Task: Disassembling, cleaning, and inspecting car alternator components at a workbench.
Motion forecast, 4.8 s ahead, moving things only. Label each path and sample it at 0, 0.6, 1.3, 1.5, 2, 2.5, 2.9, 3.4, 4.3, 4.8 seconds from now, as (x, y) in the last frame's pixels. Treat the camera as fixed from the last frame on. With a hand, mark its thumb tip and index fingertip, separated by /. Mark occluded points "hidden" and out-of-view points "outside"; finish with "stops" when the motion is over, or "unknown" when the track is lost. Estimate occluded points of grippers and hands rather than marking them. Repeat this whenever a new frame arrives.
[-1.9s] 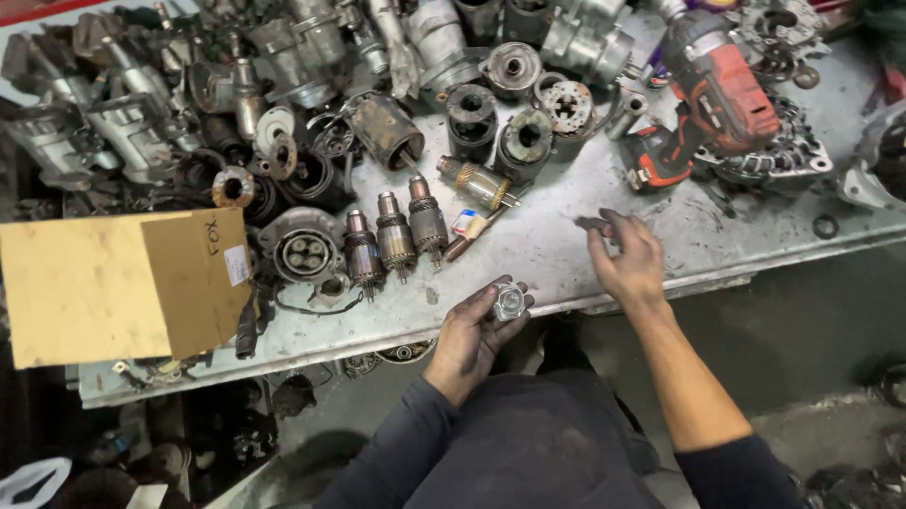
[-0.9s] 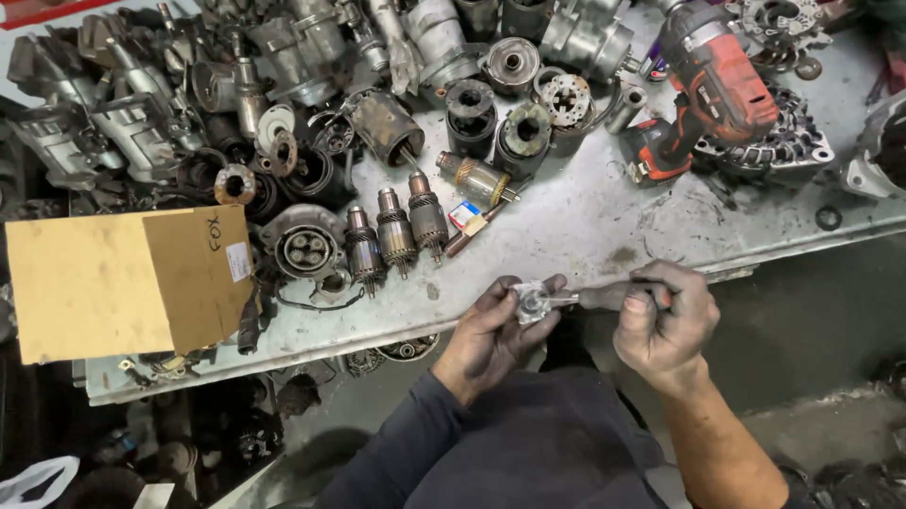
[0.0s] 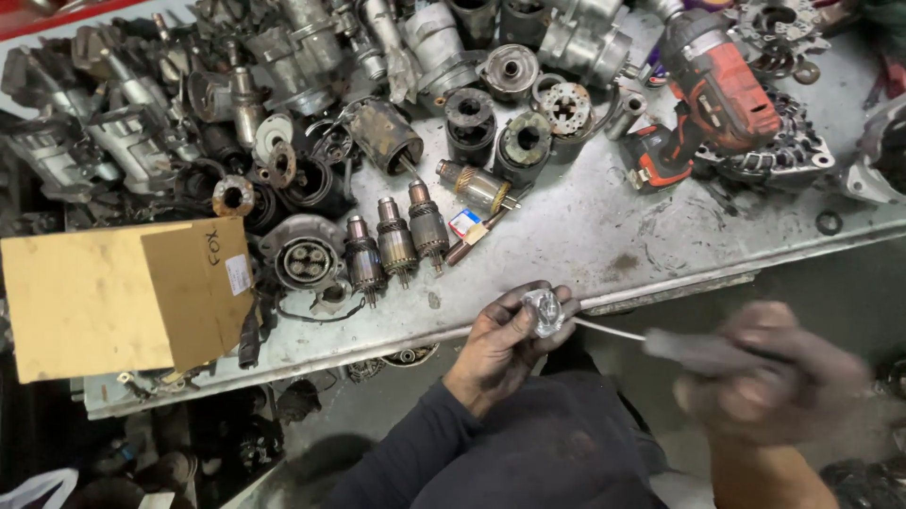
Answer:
small steel ball bearing: (545, 312) (538, 305) (547, 314) (552, 316) (557, 319) (559, 322) (555, 320) (559, 313) (560, 316) (567, 311)
black-handled screwdriver: (679, 348) (627, 322) (645, 334) (655, 342) (626, 350) (603, 338) (589, 321) (598, 318) (614, 312) (603, 319)
left hand: (527, 309)/(543, 286) (523, 303)/(542, 288) (528, 303)/(554, 298) (532, 302)/(560, 301) (539, 302)/(561, 308) (543, 305)/(556, 308) (540, 300)/(559, 307) (548, 309)/(558, 314) (544, 297)/(558, 300) (534, 290)/(539, 289)
right hand: (697, 355)/(719, 323) (659, 326)/(691, 303) (684, 339)/(709, 315) (690, 348)/(734, 336) (639, 342)/(666, 340) (619, 342)/(635, 336) (601, 348)/(591, 322) (582, 364)/(566, 324) (582, 329)/(592, 303) (578, 315)/(584, 289)

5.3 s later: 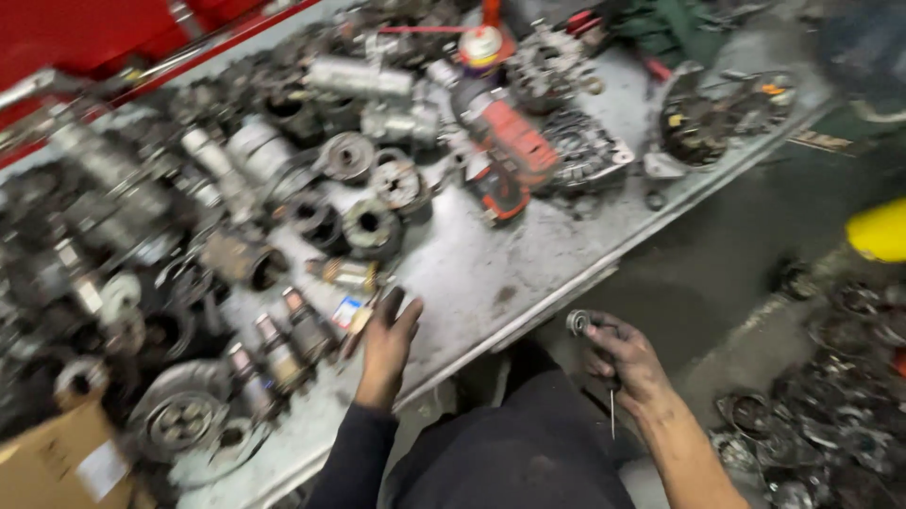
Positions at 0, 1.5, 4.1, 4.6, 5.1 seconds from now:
small steel ball bearing: (578, 322) (712, 105) hidden hidden hidden
black-handled screwdriver: (612, 390) (765, 121) (481, 165) stops
red and black cordless impact wrench: (507, 148) (506, 147) hidden (628, 82) (628, 82)
deep steel socket: (450, 170) hidden (714, 95) (699, 105) (699, 105)
left hand: (411, 303)/(399, 290) (451, 160)/(461, 158) unknown
right hand: (590, 326)/(578, 315) (754, 117)/(766, 99) (742, 90)/(744, 40) outside outside

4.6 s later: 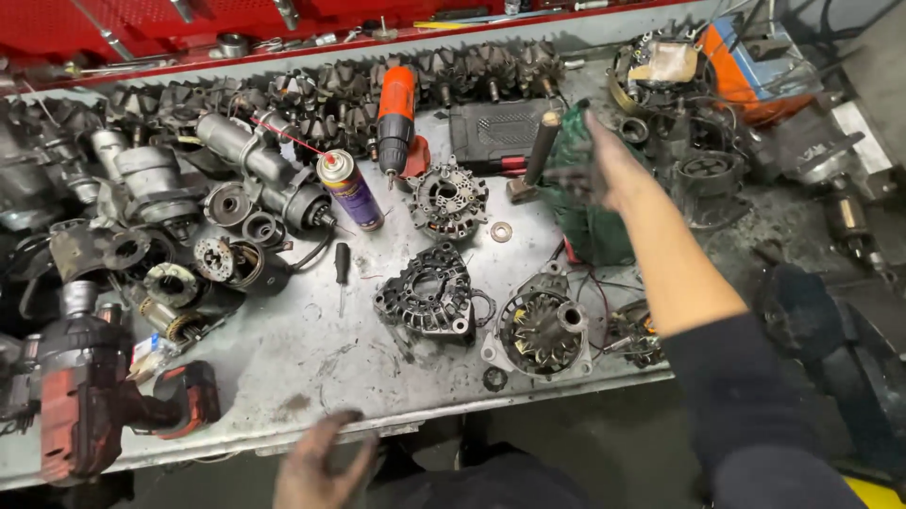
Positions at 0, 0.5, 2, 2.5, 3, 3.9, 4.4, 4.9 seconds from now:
copper-headed hammer: (528, 175) (522, 163) (618, 309) (592, 318) (606, 331) (593, 342) (591, 334) (607, 321)
right hand: (586, 116)/(566, 149) (546, 126)/(538, 139) (638, 425)/(647, 390) (616, 398)/(639, 380) (624, 408)/(642, 394) (606, 417)/(646, 419) (613, 414)/(638, 397) (624, 401)/(664, 404)

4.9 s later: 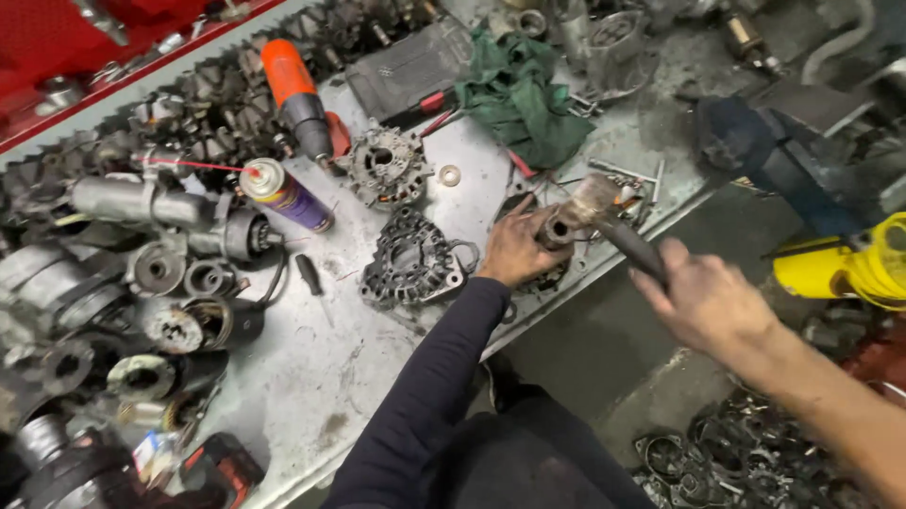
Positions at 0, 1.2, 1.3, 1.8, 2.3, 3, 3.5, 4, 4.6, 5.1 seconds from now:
deep steel socket: (556, 232) (562, 232) (560, 233) (557, 238) (558, 243) (562, 234) (555, 233) (420, 315) (376, 373) (412, 340)
copper-headed hammer: (597, 212) (609, 197) (601, 207) (607, 227) (588, 242) (671, 172) (650, 296) (649, 389) (669, 133) (655, 127)
left hand: (571, 254)/(561, 209) (571, 258)/(564, 219) (570, 255)/(558, 213) (572, 258)/(556, 217) (576, 256)/(564, 219) (569, 256)/(567, 229) (577, 249)/(565, 221) (454, 312)/(432, 303) (398, 348)/(373, 354) (558, 283)/(512, 251)
right hand: (643, 276)/(676, 262) (640, 286)/(667, 266) (645, 290)/(653, 267) (680, 307)/(663, 286) (636, 304)/(650, 277) (671, 272)/(707, 267) (656, 377)/(682, 375) (657, 449)/(652, 458) (704, 158)/(725, 152) (670, 126)/(680, 90)

